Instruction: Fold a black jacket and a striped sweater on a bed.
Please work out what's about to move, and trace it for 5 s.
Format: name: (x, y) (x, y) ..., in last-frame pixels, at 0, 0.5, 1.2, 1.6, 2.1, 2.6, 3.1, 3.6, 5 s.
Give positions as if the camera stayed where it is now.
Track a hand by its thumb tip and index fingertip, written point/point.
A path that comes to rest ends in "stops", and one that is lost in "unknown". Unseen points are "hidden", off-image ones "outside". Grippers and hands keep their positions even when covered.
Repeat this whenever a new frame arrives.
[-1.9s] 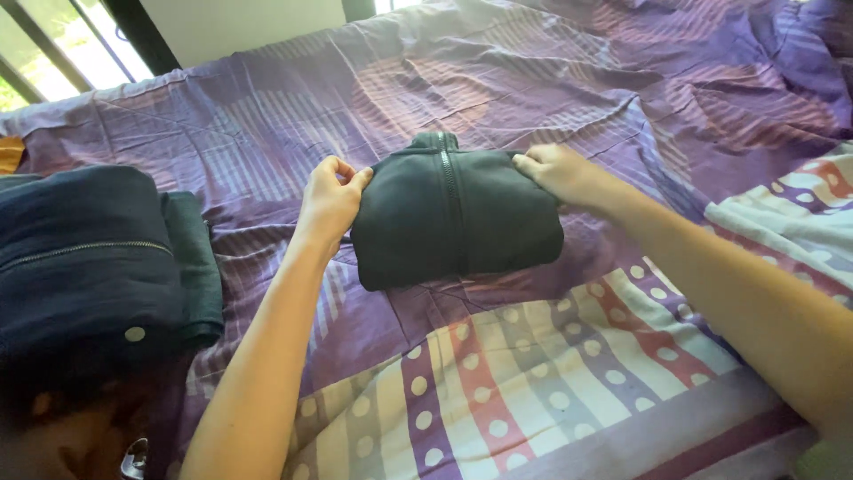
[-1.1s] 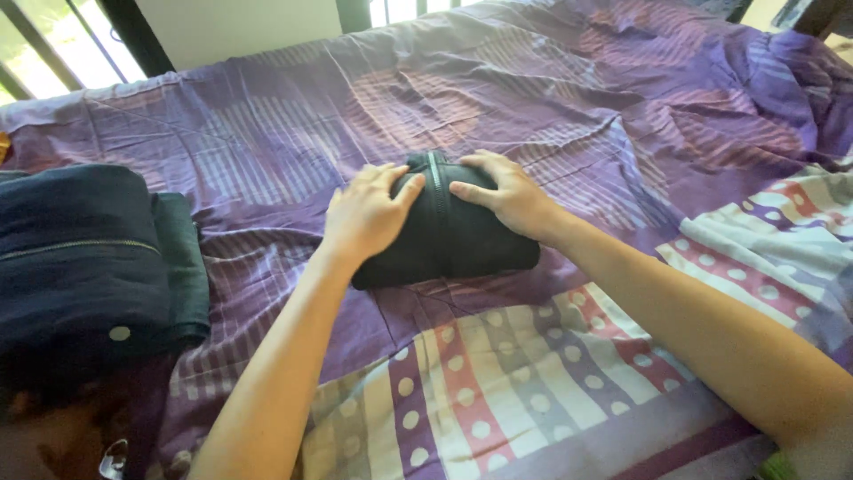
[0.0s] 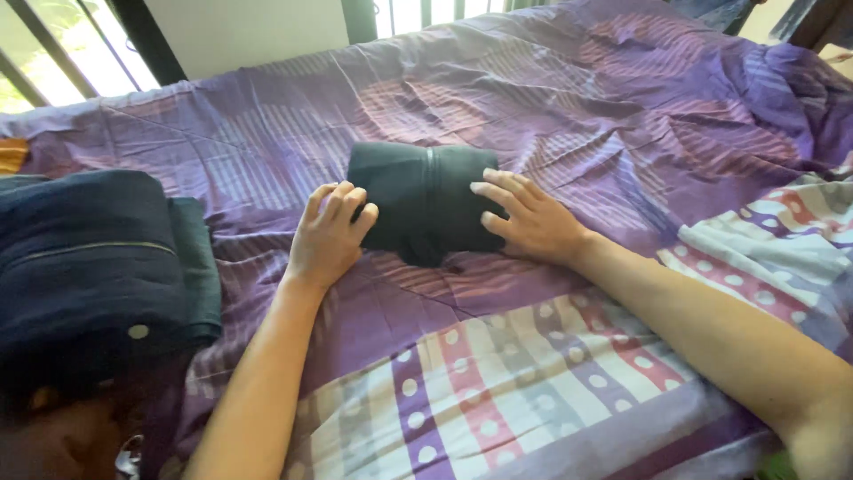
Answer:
black zip jacket: (426, 200) (430, 233) (361, 345) (98, 478) outside outside outside outside hidden
left hand: (357, 245)/(374, 215) (338, 254)/(352, 209) (198, 382)/(272, 375) outside outside outside outside outside (644, 450)/(607, 368)
right hand: (504, 240)/(489, 219) (500, 243)/(484, 191) (369, 266)/(375, 290) (208, 310)/(197, 328) outside outside outside outside (629, 405)/(617, 348)

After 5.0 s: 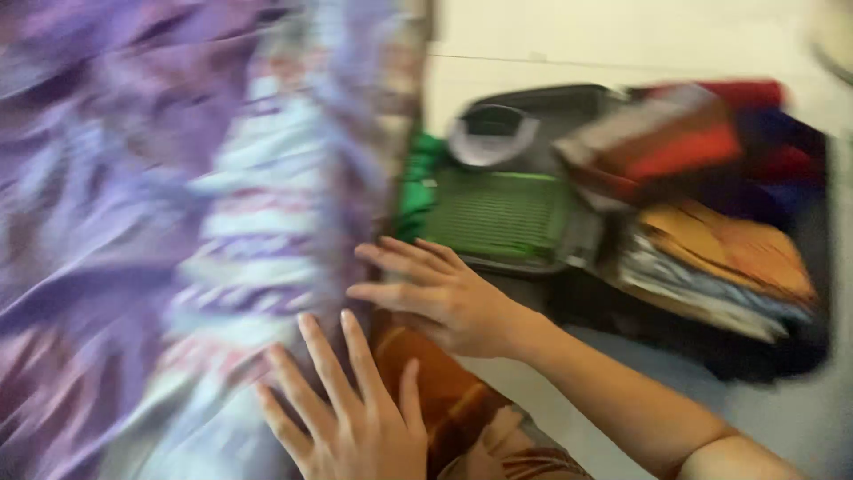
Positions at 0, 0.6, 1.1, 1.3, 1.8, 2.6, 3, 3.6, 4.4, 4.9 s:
striped sweater with black sleeves: (656, 144) (656, 144) outside outside (707, 140) (244, 281) (271, 278) (234, 220) (166, 215) (182, 287)
left hand: (411, 359)/(342, 318) (645, 261)/(656, 262) (655, 267)/(663, 271) (647, 236)/(658, 246) (654, 123)/(607, 89) (163, 301)/(160, 292) (181, 318)/(178, 297) (111, 250)/(102, 240) (10, 220)/outside outside
right hand: (389, 330)/(351, 292) (815, 261)/(792, 262) (818, 286)/(811, 286) (829, 342)/(818, 341) (751, 233)/(734, 224) (283, 231)/(306, 213) (259, 153)/(298, 184) (295, 141)/(295, 93) (140, 148)/(101, 115) (224, 208)/(235, 202)

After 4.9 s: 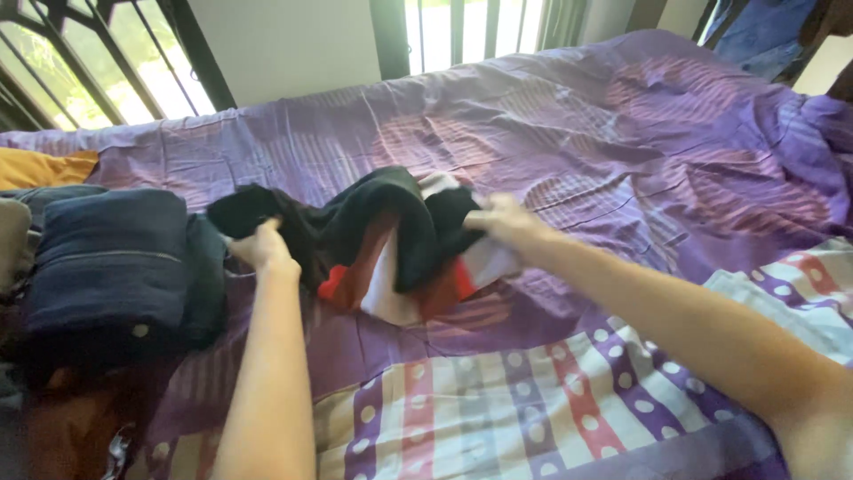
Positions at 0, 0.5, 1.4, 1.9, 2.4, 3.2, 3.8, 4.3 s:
striped sweater with black sleeves: (380, 247) (520, 228) (509, 230) (519, 232) (519, 237) (528, 253) (521, 198) (515, 189)
left hand: (279, 218)/(223, 224) (362, 269)/(372, 257) (374, 227)/(358, 215) (373, 222)/(386, 211) (405, 236)/(410, 210) (430, 265)/(443, 272) (328, 194)/(331, 186) (526, 241)/(528, 204)
right hand: (466, 223)/(472, 221) (683, 217)/(682, 197) (585, 234)/(586, 223) (656, 170)/(655, 162) (691, 320)/(631, 307) (456, 222)/(462, 215) (721, 49)/(697, 52) (770, 138)/(760, 163)

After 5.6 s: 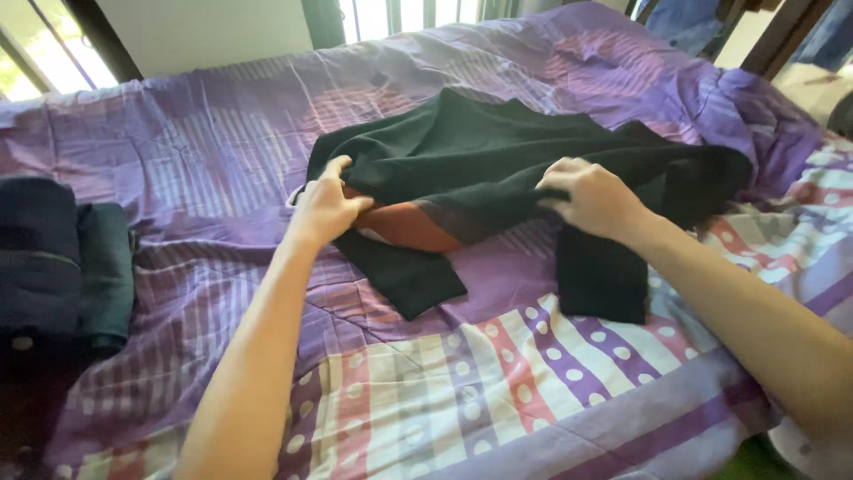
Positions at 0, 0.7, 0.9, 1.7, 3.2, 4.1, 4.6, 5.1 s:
striped sweater with black sleeves: (493, 171) (486, 225) (481, 241) (416, 229) (407, 227) (390, 298) (372, 312) (437, 281)
left hand: (371, 200)/(344, 161) (310, 324)/(296, 301) (203, 299)/(212, 276) (451, 377)/(443, 348) (270, 310)/(256, 304) outside outside outside
right hand: (546, 208)/(539, 189) (621, 283)/(621, 237) (644, 326)/(623, 284) (509, 243)/(480, 231) (376, 236)/(358, 221) (402, 224)/(390, 225) (335, 171)/(322, 169) (547, 48)/(544, 46)

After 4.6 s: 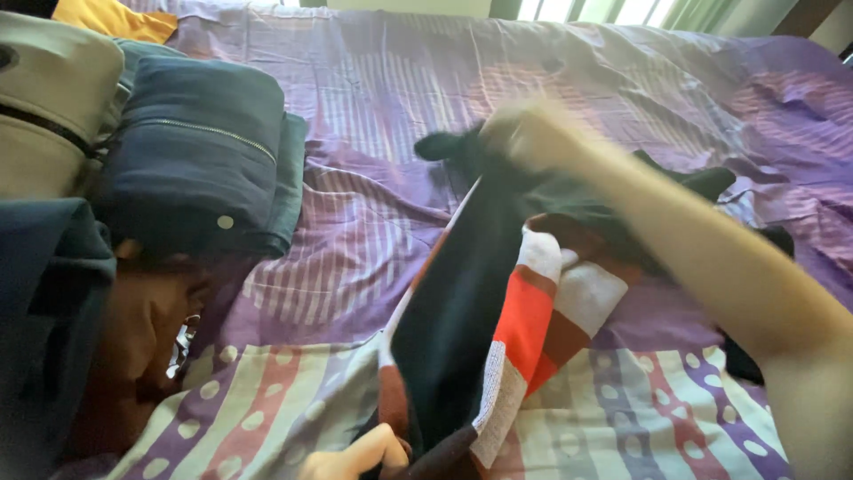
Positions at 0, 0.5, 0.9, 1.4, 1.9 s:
striped sweater with black sleeves: (513, 287) (578, 278) (535, 274) (508, 269) (507, 270)
left hand: (395, 467)/(382, 478) (236, 454)/(227, 437) (269, 336)/(267, 300) (308, 277)/(295, 263) (291, 264)/(269, 263)
right hand: (505, 142)/(491, 137) (754, 77)/(750, 73) (740, 156)/(747, 166) (647, 232)/(627, 218) (684, 220)/(694, 213)

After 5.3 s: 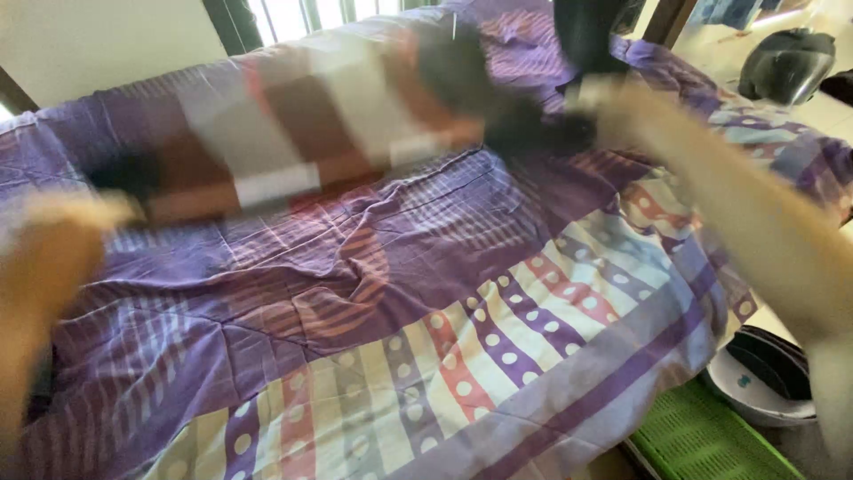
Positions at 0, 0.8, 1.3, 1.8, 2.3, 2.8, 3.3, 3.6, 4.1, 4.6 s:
striped sweater with black sleeves: (353, 127) (423, 209) (458, 198) (491, 199) (492, 185) (464, 194) (480, 195) (480, 192) (471, 199) (465, 196)
right hand: (611, 158)/(576, 133) (621, 203)/(616, 173) (820, 183)/(825, 180) outside outside outside outside (833, 415)/(825, 383) (758, 299)/(788, 255) (789, 305)/(793, 278)

